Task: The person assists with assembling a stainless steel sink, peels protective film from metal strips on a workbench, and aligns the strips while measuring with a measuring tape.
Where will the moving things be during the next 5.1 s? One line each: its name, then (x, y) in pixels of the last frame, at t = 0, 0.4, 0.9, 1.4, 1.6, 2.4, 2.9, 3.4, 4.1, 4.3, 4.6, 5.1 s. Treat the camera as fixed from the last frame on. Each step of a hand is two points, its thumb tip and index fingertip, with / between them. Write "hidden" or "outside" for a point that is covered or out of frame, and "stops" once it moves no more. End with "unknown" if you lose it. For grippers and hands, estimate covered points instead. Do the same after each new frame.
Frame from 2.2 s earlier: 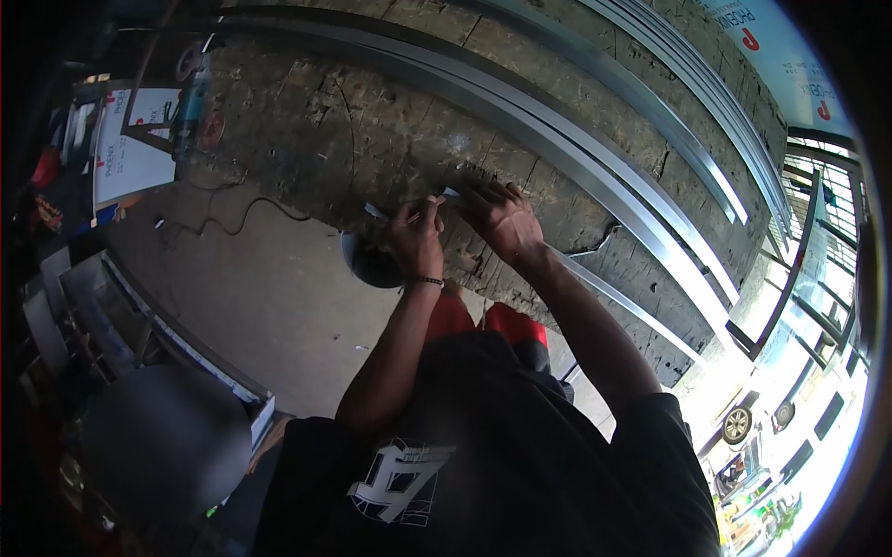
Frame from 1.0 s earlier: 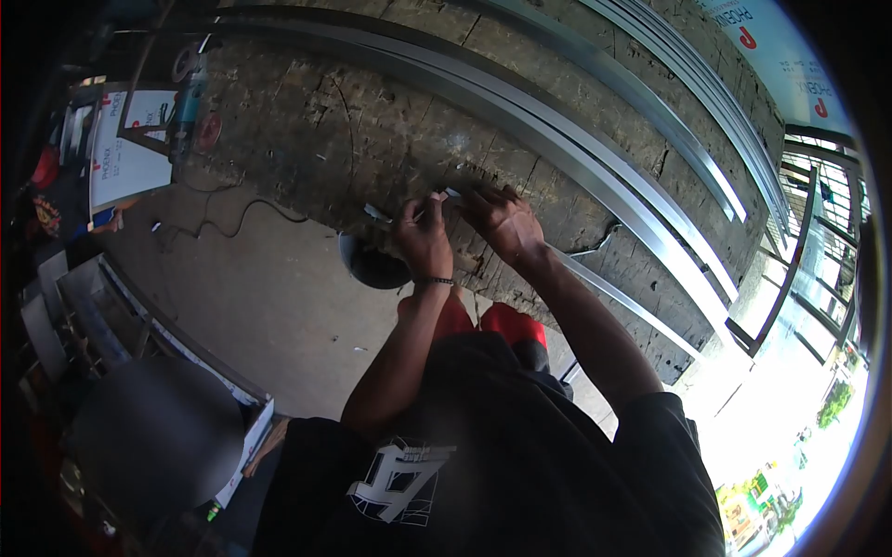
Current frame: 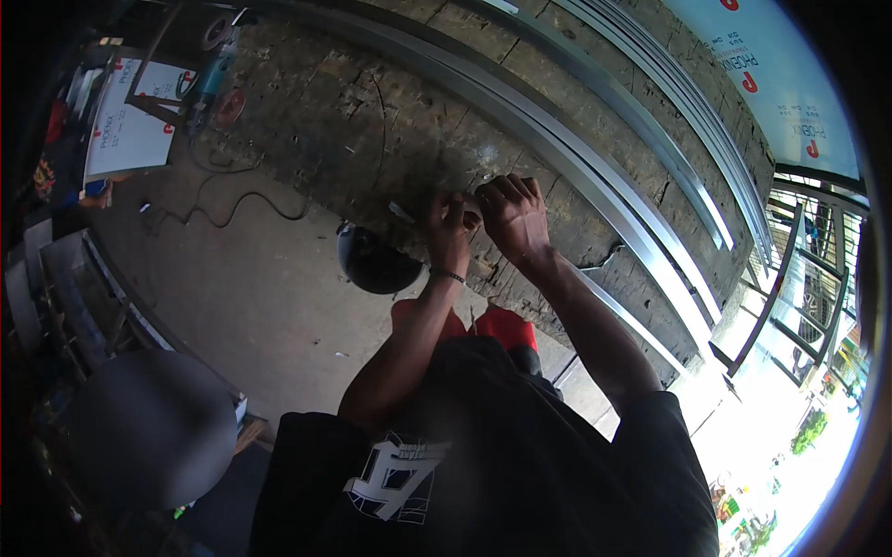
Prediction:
short bare steel strip: (588, 284) (578, 275) (580, 283) (585, 285) (578, 288) (563, 286) (568, 290) (572, 287) (580, 285) (580, 281) (584, 284) (590, 285)
small thin scribing tool: (467, 216) hidden hidden hidden (434, 203) (419, 237) (449, 230) (452, 227) (459, 220) (461, 215) (461, 211) (466, 205)
left hand: (457, 187)/(464, 192) (459, 180)/(467, 187) (456, 179)/(464, 184) (455, 182)/(465, 189) (429, 194)/(433, 199) (413, 227)/(418, 234) (451, 221)/(455, 228) (447, 218)/(453, 223) (451, 212)/(460, 217) (455, 204)/(463, 210) (456, 201)/(463, 207) (460, 196)/(468, 201)
right hand: (480, 202)/(482, 192) (485, 201)/(491, 189) (516, 197)/(519, 190) (498, 207)/(501, 200) (493, 231)/(493, 219) (459, 262)/(456, 254) (479, 235)/(486, 204) (483, 236)/(490, 204) (483, 228)/(489, 205) stops

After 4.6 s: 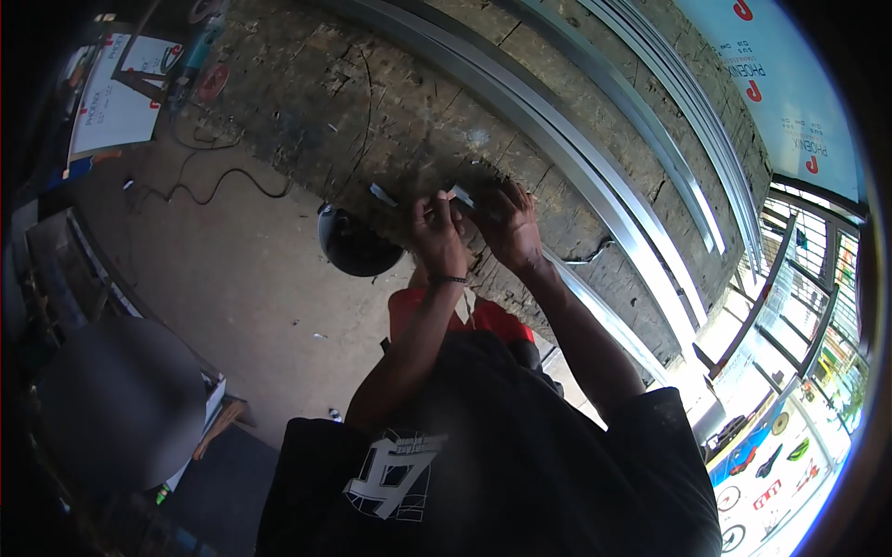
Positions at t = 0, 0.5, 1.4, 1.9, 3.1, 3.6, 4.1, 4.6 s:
short bare steel strip: (571, 280) (577, 283) (577, 283) (568, 279) (579, 259) (577, 264) (579, 264) (578, 252)
small thin scribing tool: (446, 196) (452, 191) (450, 192) (428, 207) (420, 209) (435, 206) (435, 215) hidden
left hand: (441, 186)/(449, 192) (446, 180)/(455, 186) (443, 183)/(454, 189) (426, 198)/(433, 204) (418, 202)/(423, 209) (428, 196)/(434, 197) (425, 189)/(431, 193) (425, 193)/(425, 199)
right hand: (471, 208)/(477, 188) (472, 209)/(474, 188) (471, 210)/(473, 187) (467, 209)/(473, 191) (462, 205)/(454, 186) (458, 207)/(453, 192) (449, 211)/(449, 202) (452, 210)/(447, 200)

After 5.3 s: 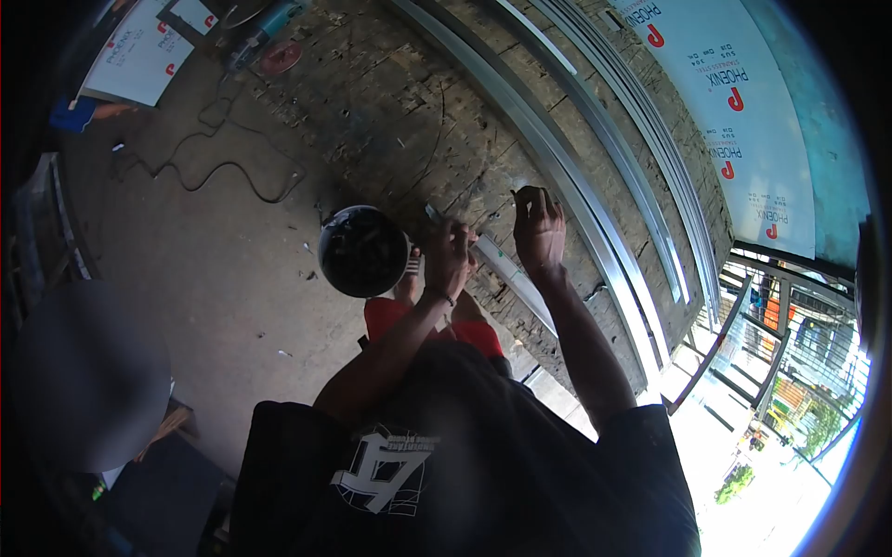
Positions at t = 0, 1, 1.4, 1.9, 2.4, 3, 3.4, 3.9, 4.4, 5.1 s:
short bare steel strip: (527, 291) (527, 291) (527, 291) (527, 291) (527, 291) (538, 309) (538, 310) (562, 303) (564, 168) (513, 96)
long steel strip with white film: (620, 153) (620, 153) (620, 153) (620, 153) (620, 153) (620, 153) (620, 153) (620, 153) (620, 153) (576, 89)
small thin scribing tool: hidden (387, 272) (434, 328) (596, 394) (574, 387) (447, 358) (377, 337) (359, 397) (335, 376) hidden
small dark crumpled scrap: (519, 194) (532, 228) stops
left hand: (465, 221)/(467, 230) (381, 250)/(383, 254) (436, 311)/(435, 312) (599, 397)/(594, 393) (580, 384)/(575, 384) (360, 286)/(355, 297) (380, 335)/(374, 347) (360, 385)/(361, 400) (334, 364)/(340, 374) (334, 408)/(325, 413)
right hand: (518, 200)/(519, 195) (546, 323)/(557, 307) (617, 378)/(621, 374) (621, 399)/(619, 382) (619, 394)/(621, 379) (609, 392)/(630, 379) (603, 390)/(619, 378) (609, 374)/(626, 361) (595, 199)/(616, 188) (565, 81)/(580, 74)

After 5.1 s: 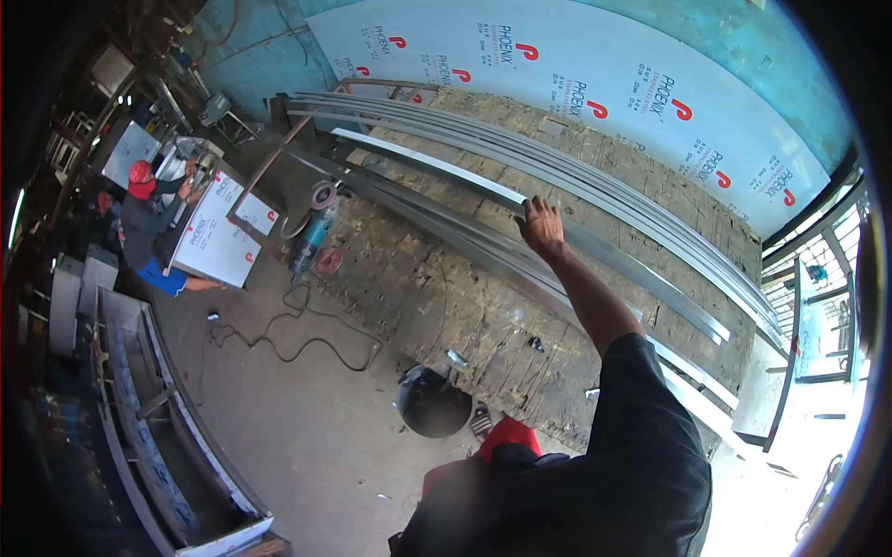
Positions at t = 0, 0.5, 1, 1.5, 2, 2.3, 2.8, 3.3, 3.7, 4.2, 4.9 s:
long steel strip with white film: (537, 213) (558, 225) (611, 257) (575, 382) (586, 390) (588, 404) (587, 408) (585, 408) (588, 412) (596, 423) (618, 439)
small thin scribing tool: hidden hidden (391, 490) (416, 425) (525, 417) (601, 414) (624, 404) (618, 392) (619, 404) hidden hidden
left hand: (414, 524)/(406, 529) (392, 498)/(398, 507) (383, 472)/(389, 478) (418, 419)/(423, 414) (537, 419)/(539, 418) (608, 415)/(599, 415) (620, 407)/(616, 400) (614, 400)/(611, 391) (623, 407)/(619, 398) (615, 409)/(611, 408) (640, 432)/(636, 428)
right hand: (514, 217)/(524, 203) (548, 214)/(559, 209) (605, 243)/(617, 247) (627, 424)/(639, 418) (638, 423)/(647, 414) (636, 428)/(647, 410) (638, 431)/(646, 410) (639, 432)/(645, 413) (636, 435)/(643, 417) (632, 443)/(639, 425) (715, 483)/(707, 484)

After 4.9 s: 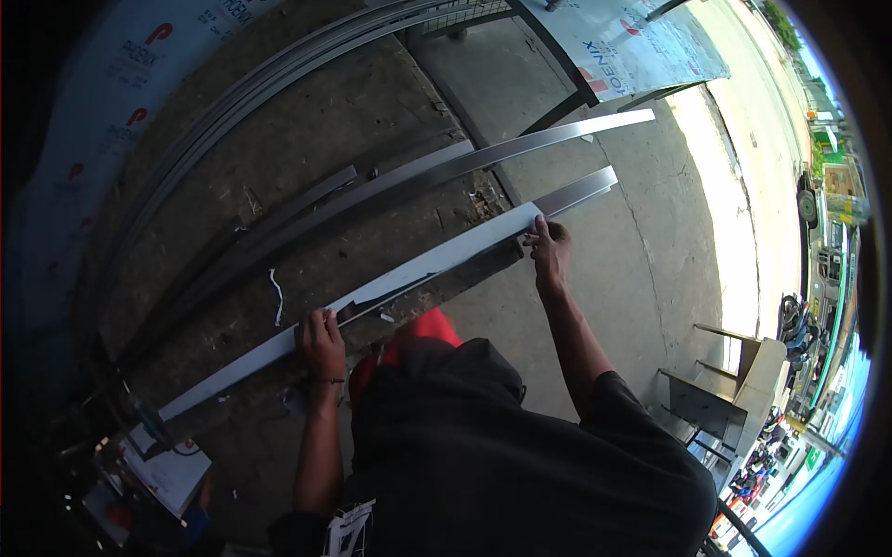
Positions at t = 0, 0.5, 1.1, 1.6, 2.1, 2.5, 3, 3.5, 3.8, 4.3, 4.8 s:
long steel strip with white film: (390, 284) (385, 280) (387, 280) (381, 284) (374, 290) (378, 287) (384, 286) (364, 281) stops
small thin scribing tool: hidden hidden hidden hidden (347, 308) (351, 312) (357, 318) (364, 323) hidden hidden hidden
thin sliver of protective film: hidden hidden hidden (403, 284) (422, 267) (417, 262) (528, 171) (374, 323) (347, 356) (291, 413) (286, 417)
left hand: (329, 309)/(324, 310) (339, 299)/(330, 298) (341, 299)/(330, 299) (337, 298)/(329, 297) (349, 308)/(348, 310) (365, 304)/(350, 287) (371, 308)/(348, 282) (362, 332)/(360, 312) (343, 354)/(351, 344) (292, 405)/(304, 404) (287, 415)/(294, 414)
right hand: (541, 213)/(536, 220) (541, 212)/(535, 222) (537, 220)/(533, 225) (399, 306)/(403, 305) (434, 273)/(436, 262) (438, 267)/(436, 264) (533, 162)/(537, 162) (390, 333)/(390, 327) (356, 359)/(356, 354) (304, 407)/(297, 401) (299, 414)/(291, 406)

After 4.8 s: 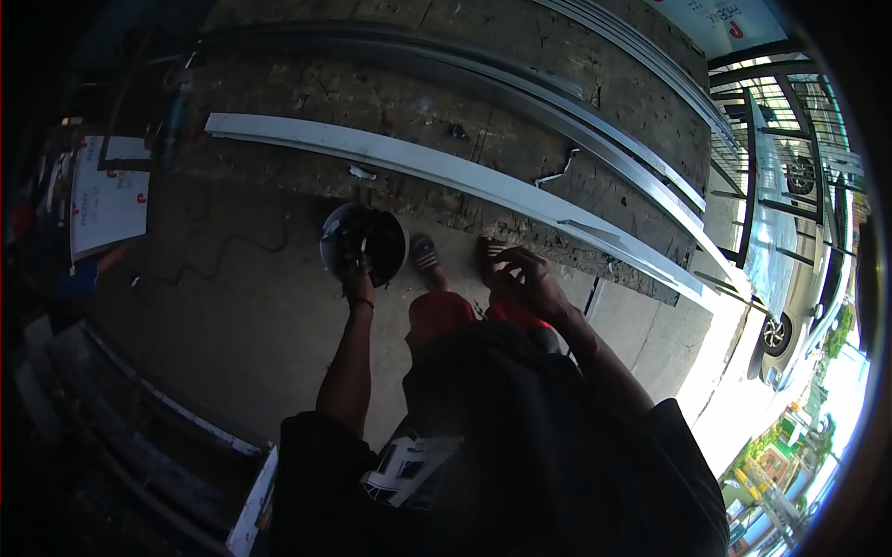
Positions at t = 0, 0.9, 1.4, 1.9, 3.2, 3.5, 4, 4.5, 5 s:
long steel strip with white film: (502, 189) (502, 189) (538, 236) (532, 224) (528, 202) stops
small thin scribing tool: hidden (605, 268) (717, 291) stops
left hand: (363, 255)/(364, 260) (614, 270)/(605, 267) (724, 291)/(714, 287) (717, 298)/(711, 292) stops
right hand: (501, 272)/(497, 257) (700, 303)/(698, 302) (700, 298)/(702, 299) (697, 302)/(699, 302) (697, 296)/(716, 301) stops

